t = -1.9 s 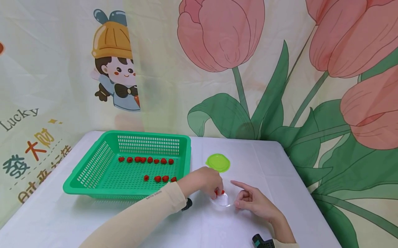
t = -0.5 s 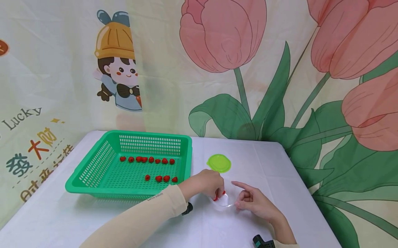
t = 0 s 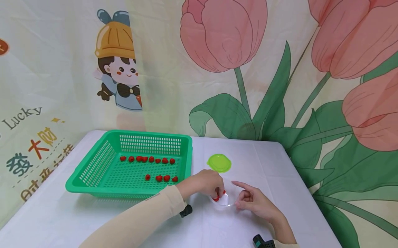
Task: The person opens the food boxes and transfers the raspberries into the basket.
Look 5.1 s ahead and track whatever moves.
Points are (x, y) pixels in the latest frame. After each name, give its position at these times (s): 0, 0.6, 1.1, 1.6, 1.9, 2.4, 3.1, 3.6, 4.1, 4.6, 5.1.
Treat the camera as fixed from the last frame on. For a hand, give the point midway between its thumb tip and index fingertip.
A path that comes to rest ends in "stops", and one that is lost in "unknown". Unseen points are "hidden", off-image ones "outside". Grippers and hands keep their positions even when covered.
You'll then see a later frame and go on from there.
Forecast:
red raspberry: (216, 198) (218, 196) (216, 189) (197, 176) (176, 172) (152, 169) (142, 174) (140, 176) stops
left hand: (208, 196) (210, 193) (207, 187) (187, 175) (168, 170) (146, 168) (135, 172) (133, 175) (139, 170) (173, 171) (201, 180)

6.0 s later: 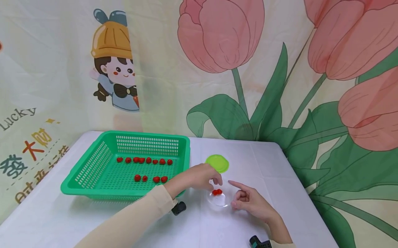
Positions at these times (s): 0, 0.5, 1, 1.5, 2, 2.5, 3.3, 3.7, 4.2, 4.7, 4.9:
red raspberry: (215, 192) (215, 192) (215, 195) (215, 195) (215, 197) (215, 196) (204, 181) (181, 175) (149, 170) (130, 171) (128, 173)
left hand: (207, 186) (207, 191) (206, 193) (206, 195) (205, 196) (206, 196) (194, 181) (172, 176) (142, 172) (124, 172) (122, 173)

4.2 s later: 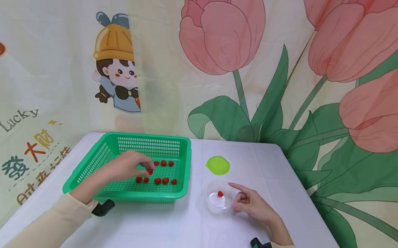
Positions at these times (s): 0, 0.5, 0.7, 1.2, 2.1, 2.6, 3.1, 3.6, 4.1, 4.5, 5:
red raspberry: (150, 172) (131, 173) (129, 175) (132, 178) stops
left hand: (144, 173) (125, 174) (123, 175) (125, 178) (136, 170) (173, 171) (201, 184) (207, 189) (210, 192) (210, 194) (208, 195)

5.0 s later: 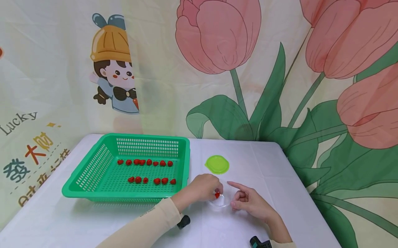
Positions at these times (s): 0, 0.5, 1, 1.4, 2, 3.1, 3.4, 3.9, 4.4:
red raspberry: (217, 195) (218, 198) (219, 201) (219, 200) (216, 189) (162, 169) (144, 169) (128, 173) (124, 177)
left hand: (208, 194) (208, 197) (208, 199) (208, 199) (206, 190) (154, 170) (138, 171) (121, 174) (117, 177)

